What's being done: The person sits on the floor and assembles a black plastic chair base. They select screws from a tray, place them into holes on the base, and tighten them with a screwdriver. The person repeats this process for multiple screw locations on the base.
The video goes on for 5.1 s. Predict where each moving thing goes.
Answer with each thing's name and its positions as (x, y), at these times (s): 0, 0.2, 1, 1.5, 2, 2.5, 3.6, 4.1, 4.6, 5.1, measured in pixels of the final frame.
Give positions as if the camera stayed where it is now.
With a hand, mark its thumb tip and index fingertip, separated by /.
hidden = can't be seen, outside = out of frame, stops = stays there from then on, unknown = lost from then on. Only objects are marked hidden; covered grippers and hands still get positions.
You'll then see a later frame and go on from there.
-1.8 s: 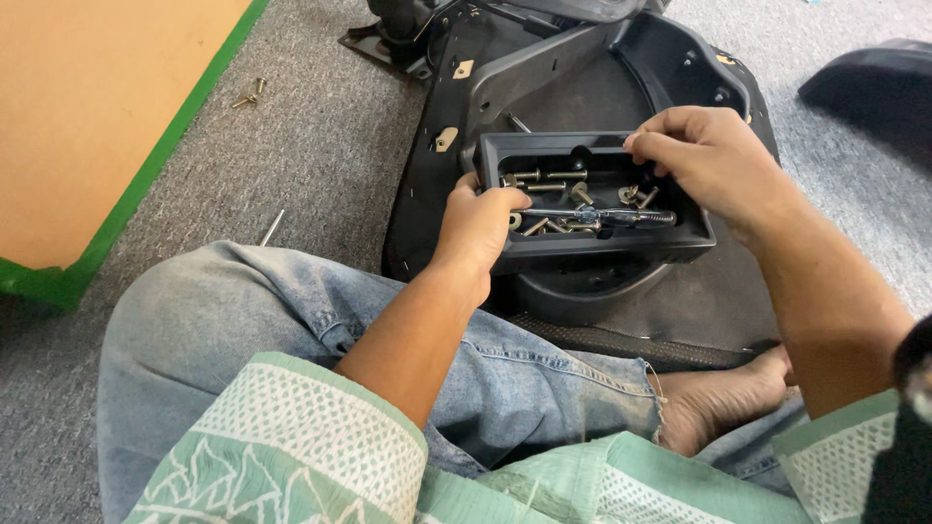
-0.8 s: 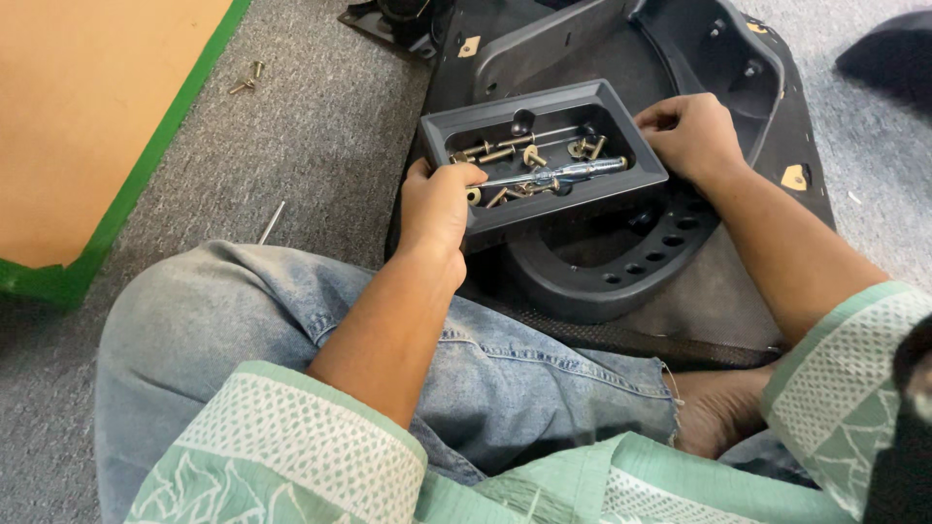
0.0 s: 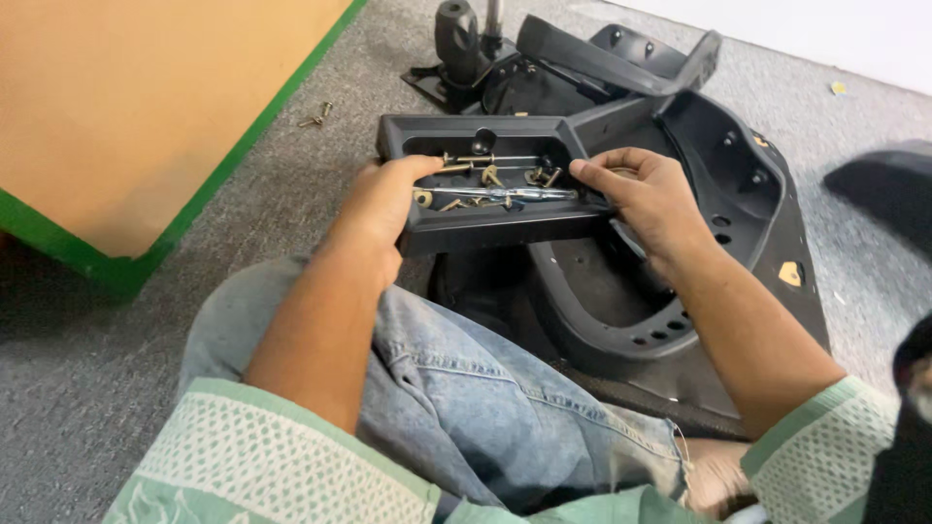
black plastic tray of screws: (492, 180) (394, 163) (324, 199) (315, 199) stops
black plastic loop armrest with holes: (655, 226) (655, 226) (655, 226) (655, 226) (655, 226) (635, 226) (634, 227) (646, 228) (638, 227) (630, 218)
small dark screw: hidden hidden hidden hidden hidden hidden hidden hidden (641, 220) (569, 302)
left hand: (434, 156)/(436, 158) (323, 136)/(338, 151) (287, 230)/(243, 222) (276, 201)/(212, 175) (503, 202)/(480, 164) (565, 278)/(555, 233) (565, 274)/(545, 219) (572, 311)/(512, 259) (561, 297)/(509, 253) (539, 280)/(494, 234)
right hand: (578, 171)/(582, 173) (486, 158)/(488, 147) (392, 188)/(391, 154) (423, 208)/(421, 158) (619, 203)/(622, 175) (630, 267)/(646, 230) (643, 256)/(645, 240) (641, 234)/(643, 218) (640, 220)/(643, 214) (576, 299)/(568, 287)

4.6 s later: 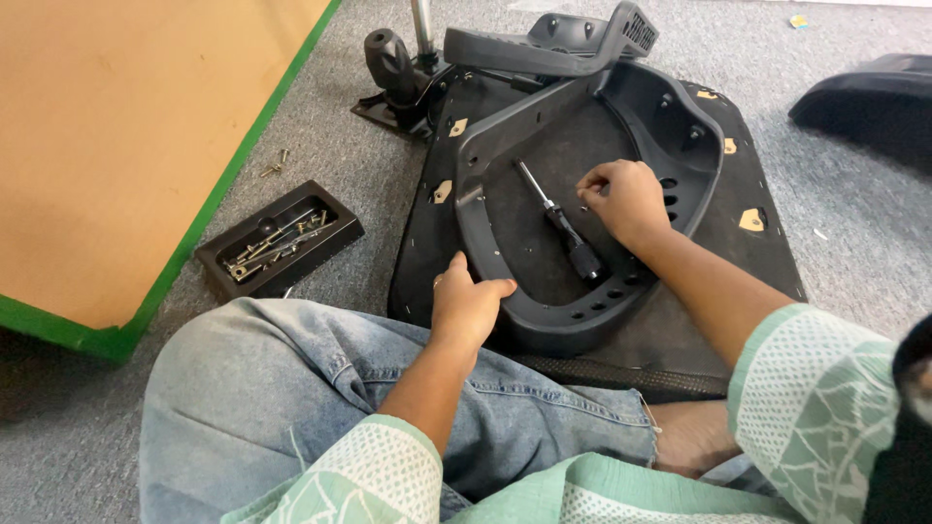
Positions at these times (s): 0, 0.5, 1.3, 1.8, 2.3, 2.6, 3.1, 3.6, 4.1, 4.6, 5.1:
black-handled screwdriver: (558, 217) (558, 217) (558, 217) (558, 217) (578, 222) (571, 211) (624, 122) (587, 123) (572, 140) (560, 152) (568, 154)
black plastic loop armrest with holes: (582, 201) (572, 195) (578, 195) (577, 195) (579, 195) (579, 196) (570, 200) (565, 198) (559, 199) (565, 191) (566, 193)
small dark screw: (582, 194) (513, 286) (534, 291) (537, 289) (538, 291) hidden hidden hidden hidden (528, 270) (528, 270)
left hand: (510, 284)/(460, 252) (486, 272)/(442, 237) (514, 280)/(473, 262) (531, 286)/(469, 264) (530, 288)/(464, 263) (529, 287)/(468, 260) (529, 280)/(465, 253) (522, 284)/(461, 260) (515, 289)/(466, 256) (517, 282)/(459, 255) (521, 284)/(460, 259)
right hand: (582, 194)/(584, 187) (517, 282)/(511, 272) (543, 298)/(536, 288) (565, 274)/(550, 265) (606, 250)/(560, 244) (591, 234)/(549, 210) (636, 87)/(673, 43) (584, 118)/(621, 52) (558, 132)/(599, 74) (547, 142)/(593, 94) (555, 146)/(600, 98)

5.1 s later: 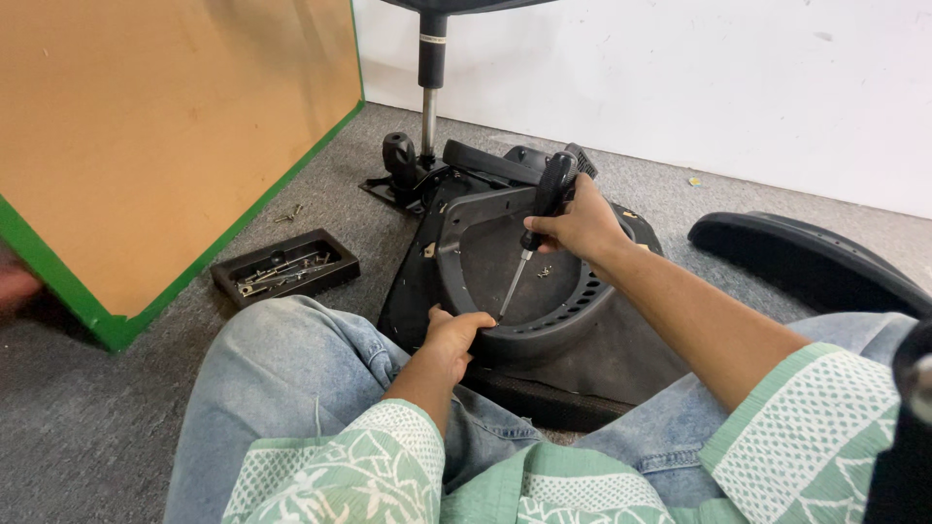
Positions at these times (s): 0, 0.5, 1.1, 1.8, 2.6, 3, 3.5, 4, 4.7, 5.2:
black-handled screwdriver: (534, 233) (551, 243) (555, 243) (552, 242) (554, 245) (546, 241) stops
right hand: (528, 218)/(557, 195) (551, 228)/(572, 208) (556, 228)/(578, 211) (552, 230)/(573, 205) (543, 241)/(615, 164) (558, 238)/(589, 158) (547, 235)/(580, 150) (548, 238)/(584, 152) (547, 240)/(579, 154) (541, 234)/(580, 150)

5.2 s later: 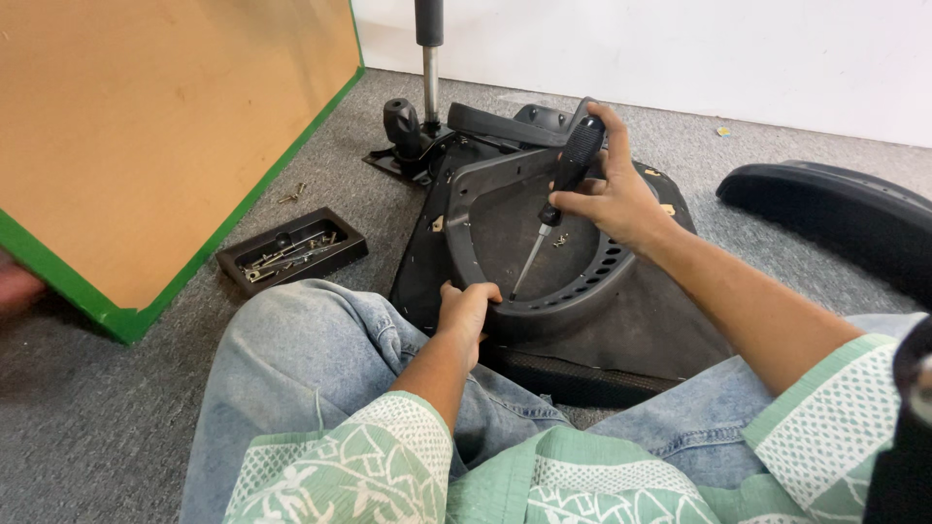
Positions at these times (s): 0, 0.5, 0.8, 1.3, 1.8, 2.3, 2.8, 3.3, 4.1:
right hand: (551, 201)/(592, 104) (546, 202)/(585, 102) (542, 208)/(597, 108) (549, 206)/(583, 105) (558, 167)/(586, 100) (555, 197)/(578, 101) (549, 204)/(581, 102) (540, 213)/(596, 98) (547, 209)/(585, 111)

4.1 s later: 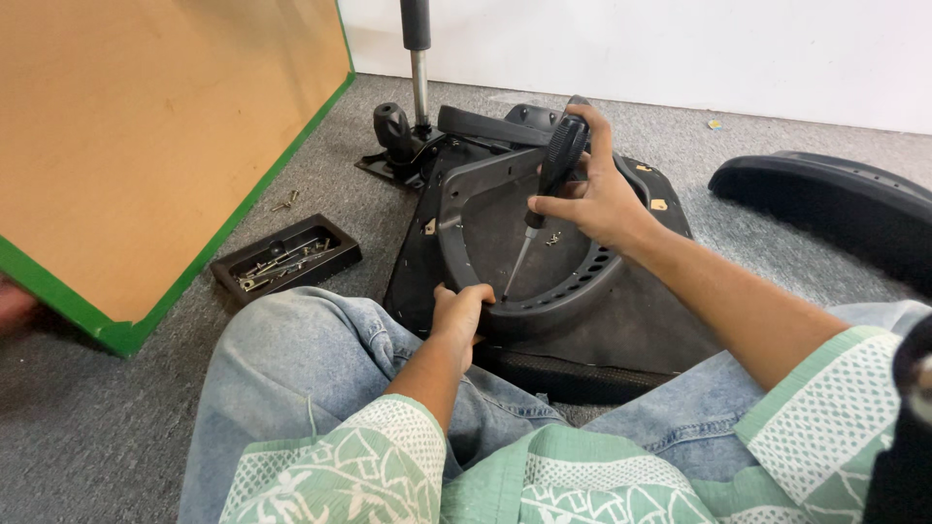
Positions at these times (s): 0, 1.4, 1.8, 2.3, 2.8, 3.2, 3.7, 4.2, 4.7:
right hand: (538, 209)/(573, 110) (542, 200)/(574, 124) (549, 205)/(578, 122) (554, 204)/(567, 110) (528, 204)/(549, 118) (538, 208)/(555, 115) (547, 204)/(557, 106) (519, 207)/(553, 107) (515, 210)/(546, 107)

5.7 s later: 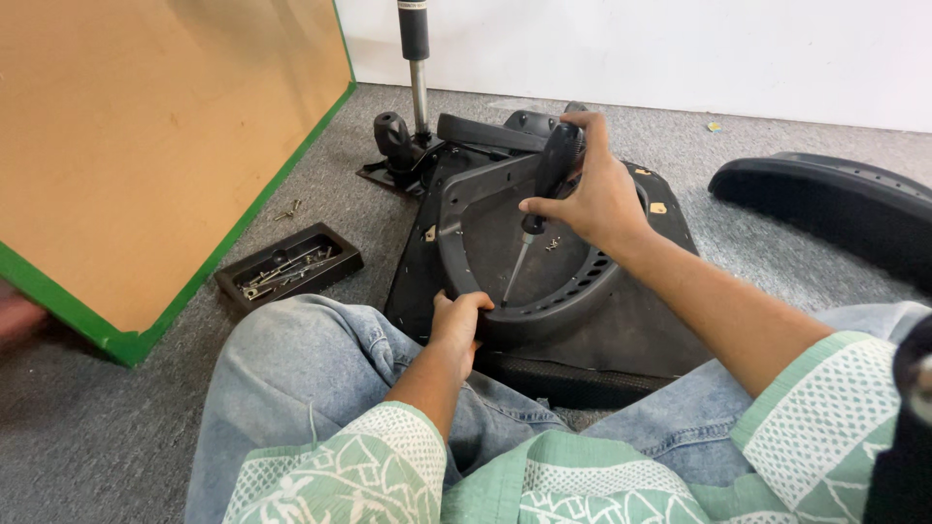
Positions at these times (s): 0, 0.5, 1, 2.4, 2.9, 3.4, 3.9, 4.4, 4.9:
black-handled screwdriver: (537, 215) (529, 216) (529, 216) (523, 218) (524, 218) (525, 215) (524, 215) stops
right hand: (530, 209)/(573, 124) (522, 211)/(561, 124) (524, 211)/(548, 110) (518, 215)/(556, 114) (520, 200)/(555, 125) (526, 204)/(545, 112) (519, 208)/(548, 118) (515, 215)/(539, 116) (515, 216)/(528, 116)

